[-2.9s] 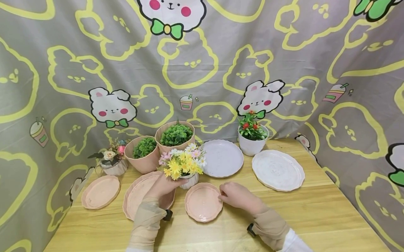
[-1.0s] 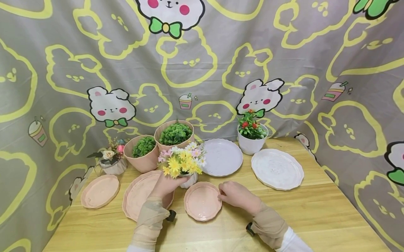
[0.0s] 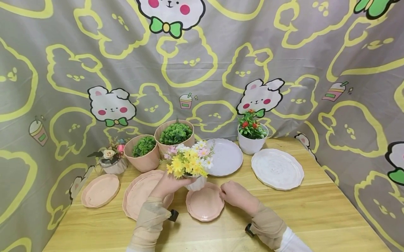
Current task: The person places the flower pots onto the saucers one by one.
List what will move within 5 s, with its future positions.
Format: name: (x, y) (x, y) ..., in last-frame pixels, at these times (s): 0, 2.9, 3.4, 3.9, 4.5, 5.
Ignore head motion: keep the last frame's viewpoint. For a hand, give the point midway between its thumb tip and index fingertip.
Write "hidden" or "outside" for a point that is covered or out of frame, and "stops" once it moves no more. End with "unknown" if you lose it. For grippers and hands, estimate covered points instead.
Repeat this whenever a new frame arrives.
white pot with yellow, white and pink daisies: (192, 169) hidden hidden (203, 190) (197, 183) (196, 183)
small pink saucer: (205, 202) hidden hidden (204, 200) (198, 195) (196, 194)

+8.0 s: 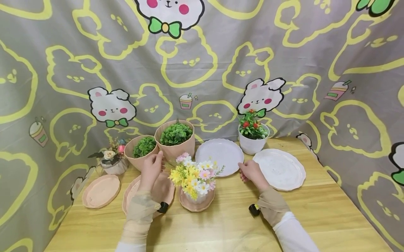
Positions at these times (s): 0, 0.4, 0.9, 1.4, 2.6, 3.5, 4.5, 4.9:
large pink pot with green plant: (176, 141) (176, 141) (176, 141) (176, 142) (176, 142) (178, 139) (198, 134) (201, 131)
left hand: (162, 156) (159, 149) (161, 147) (161, 148) (159, 146) (159, 143) (177, 132) (181, 127)

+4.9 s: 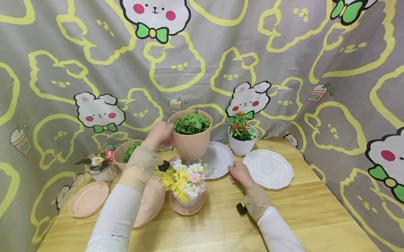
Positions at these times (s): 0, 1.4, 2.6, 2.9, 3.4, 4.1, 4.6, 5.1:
large pink pot with green plant: (191, 134) (209, 142) (208, 145) stops
left hand: (171, 131) (192, 138) (191, 146) (190, 146) (187, 141) (185, 132) (186, 136) (204, 148)
right hand: (231, 173) (231, 172) (231, 172) (231, 172) (231, 172) (231, 173) (242, 173) (255, 169)

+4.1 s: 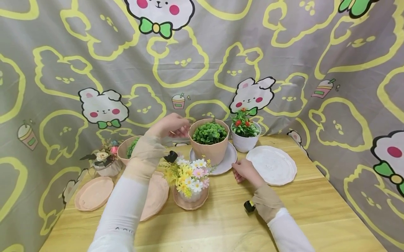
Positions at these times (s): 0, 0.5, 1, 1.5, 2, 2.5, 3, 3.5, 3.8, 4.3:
left hand: (189, 129) (190, 132) (208, 145) (221, 151) (237, 158) (248, 161) (247, 166) (246, 174) (245, 177) (245, 179)
right hand: (234, 170) (245, 170) (258, 166) (270, 162) (279, 161) (289, 160) (295, 163) (299, 166) (301, 168) (300, 169)

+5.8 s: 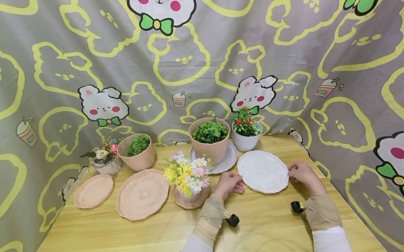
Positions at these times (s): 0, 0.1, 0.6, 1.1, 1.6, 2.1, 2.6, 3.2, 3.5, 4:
right hand: (291, 173) (291, 174) (289, 174) (288, 173) (291, 163) (276, 144) (270, 130) (264, 131) stops

